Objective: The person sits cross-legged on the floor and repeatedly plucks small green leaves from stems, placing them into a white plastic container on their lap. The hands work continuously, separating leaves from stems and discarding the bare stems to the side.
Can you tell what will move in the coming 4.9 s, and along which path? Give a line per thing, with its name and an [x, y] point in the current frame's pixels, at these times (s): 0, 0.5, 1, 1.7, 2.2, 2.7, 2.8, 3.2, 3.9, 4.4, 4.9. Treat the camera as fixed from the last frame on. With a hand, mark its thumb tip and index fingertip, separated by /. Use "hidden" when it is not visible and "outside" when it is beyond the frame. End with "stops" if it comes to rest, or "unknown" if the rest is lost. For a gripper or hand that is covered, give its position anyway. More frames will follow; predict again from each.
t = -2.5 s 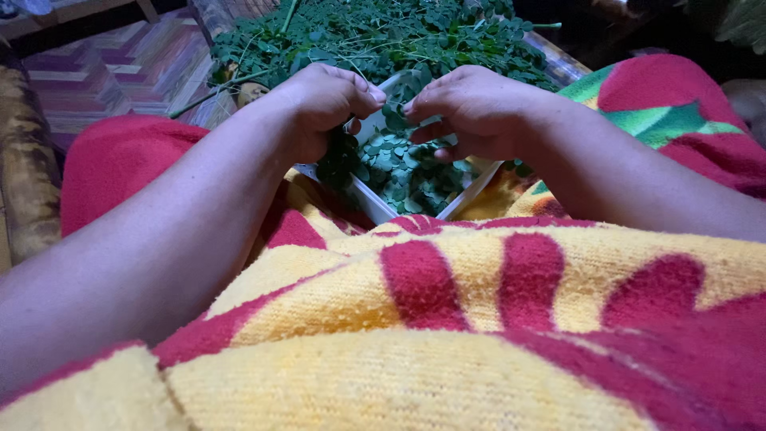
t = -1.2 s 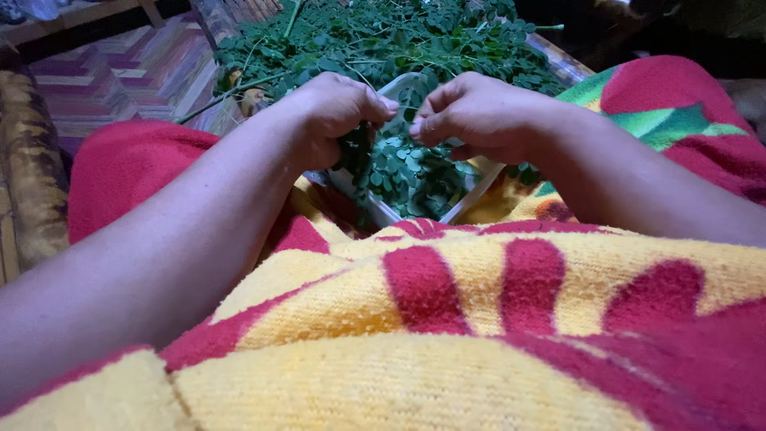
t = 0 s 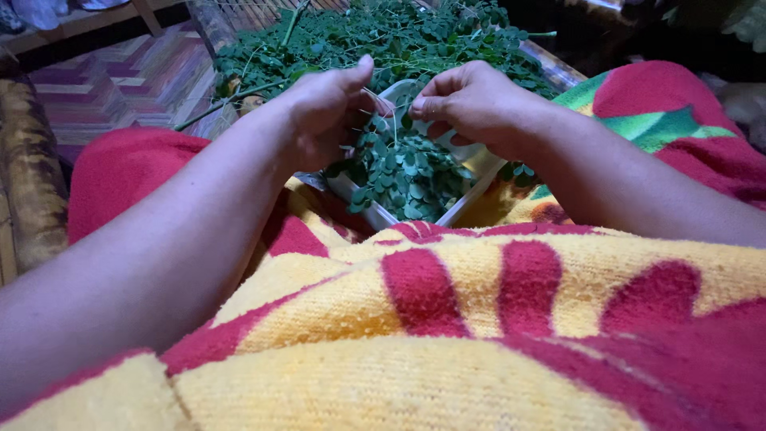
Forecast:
small leafy green sprig: [393, 156] [409, 148] [417, 140] [389, 144] [387, 149] [382, 151] [380, 148] [388, 150] [388, 150] [381, 150] [380, 148]
left hand: [369, 62]/[388, 116] [410, 120]/[403, 119] [412, 104]/[388, 112] [394, 89]/[387, 102] [401, 114]/[399, 104] [392, 119]/[395, 104] [388, 116]/[391, 101] [396, 122]/[397, 101] [392, 129]/[396, 103] stops
right hand: [412, 108]/[415, 117] [410, 74]/[406, 86] [415, 68]/[412, 78] [410, 116]/[406, 119] [413, 126]/[413, 135] [416, 111]/[417, 126] [429, 105]/[423, 122] [415, 125]/[413, 135] [429, 115]/[424, 128] [429, 114]/[430, 124] [431, 124]/[431, 131]

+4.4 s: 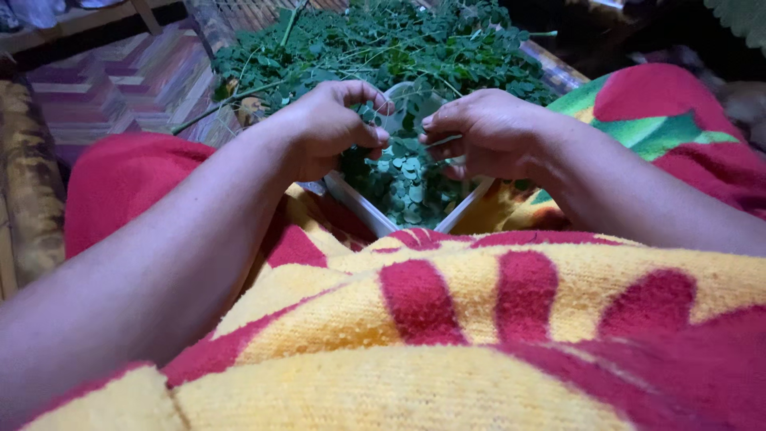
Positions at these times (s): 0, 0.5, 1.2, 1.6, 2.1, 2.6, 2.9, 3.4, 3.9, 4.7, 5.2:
small leafy green sprig: [376, 158] [374, 156] [370, 155] [370, 156] [362, 155] [360, 151] [357, 154] [360, 154] [362, 154] [369, 155] [376, 157]
left hand: [386, 138]/[389, 115] [383, 137]/[385, 112] [379, 134]/[383, 112] [378, 135]/[380, 111] [373, 132]/[377, 108] [377, 128]/[377, 102] [377, 128]/[377, 102] [377, 124]/[376, 101] [380, 124]/[377, 99] [383, 125]/[382, 101] [388, 128]/[389, 104]
right hand: [423, 122]/[423, 132] [425, 132]/[425, 139] [416, 126]/[426, 136] [416, 137]/[420, 145] [430, 125]/[423, 127] [431, 125]/[428, 141] [435, 123]/[433, 131] [420, 135]/[419, 144] [417, 134]/[415, 143] [413, 139]/[412, 147] [398, 132]/[399, 144]

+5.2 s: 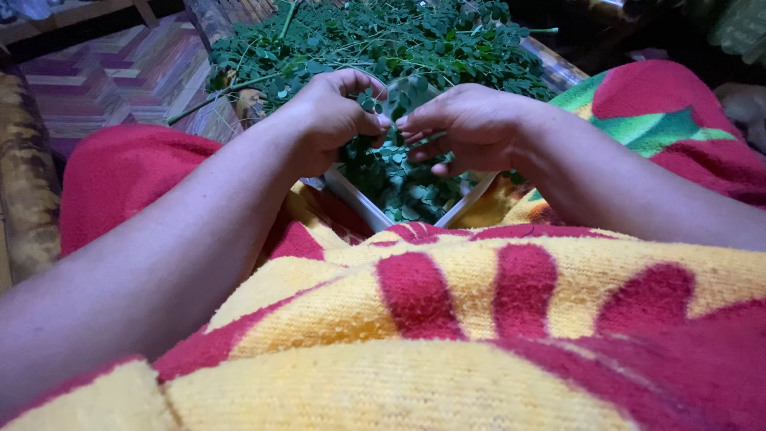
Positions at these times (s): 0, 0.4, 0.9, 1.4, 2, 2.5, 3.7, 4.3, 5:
small leafy green sprig: [376, 151] [380, 156] [376, 153] [381, 158] [381, 158] [381, 156] [405, 132] [403, 132] [398, 133]
left hand: [388, 121]/[389, 96] [390, 123]/[392, 101] [385, 122]/[385, 98] [388, 127]/[388, 101] [390, 120]/[390, 97] [391, 117]/[389, 92] [411, 113]/[412, 117] [407, 112]/[404, 110] [400, 109]/[399, 109]
right hand: [398, 125]/[399, 138] [406, 127]/[403, 142] [401, 142]/[406, 155] [401, 143]/[408, 150] [402, 143]/[408, 152] [413, 147]/[410, 155] [414, 80]/[409, 89] [425, 113]/[417, 105] [422, 121]/[408, 104]

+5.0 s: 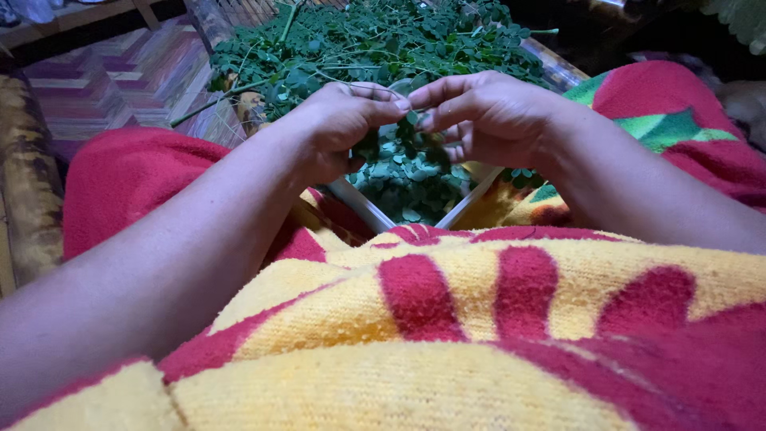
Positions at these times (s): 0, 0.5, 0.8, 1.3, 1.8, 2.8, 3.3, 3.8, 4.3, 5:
small leafy green sprig: [400, 134] [391, 148] stops
left hand: [402, 110]/[401, 110] [401, 124]/[395, 126] [402, 126]/[395, 131] [400, 130]/[395, 134] [399, 125]/[392, 129] stops
right hand: [424, 123]/[410, 105] [418, 124]/[415, 130] [418, 121]/[415, 127] [411, 118]/[412, 131] [432, 119]/[429, 116] [433, 137]/[438, 150] [421, 146]/[426, 151] [417, 136]/[417, 148] [407, 123]/[414, 132] [406, 126]/[412, 134]

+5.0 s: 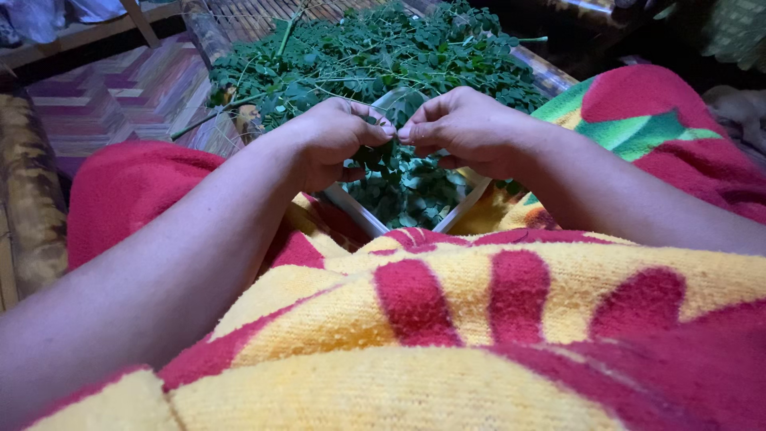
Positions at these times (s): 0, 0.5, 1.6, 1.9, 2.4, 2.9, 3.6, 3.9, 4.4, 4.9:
left hand: [392, 132]/[390, 134] [393, 136]/[392, 136] [392, 137]/[389, 140] [395, 146]/[389, 142] [398, 154]/[391, 144] [389, 135]/[391, 135] [387, 139]/[384, 139] [388, 134]/[388, 138] stops
right hand: [401, 133]/[408, 141] [400, 137]/[402, 146] [401, 132]/[402, 141] [402, 132]/[401, 142] [398, 130]/[399, 142] [394, 148]/[396, 153] [390, 146]/[400, 154] [390, 149]/[403, 158] [391, 153]/[413, 162] [414, 172]/[418, 163]

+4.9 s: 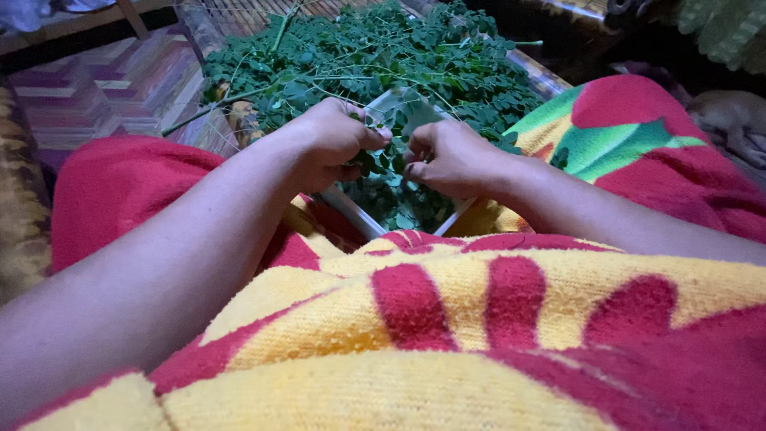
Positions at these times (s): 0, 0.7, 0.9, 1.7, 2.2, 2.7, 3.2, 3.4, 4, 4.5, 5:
right hand: [410, 175]/[414, 166] [408, 194]/[412, 178] stops

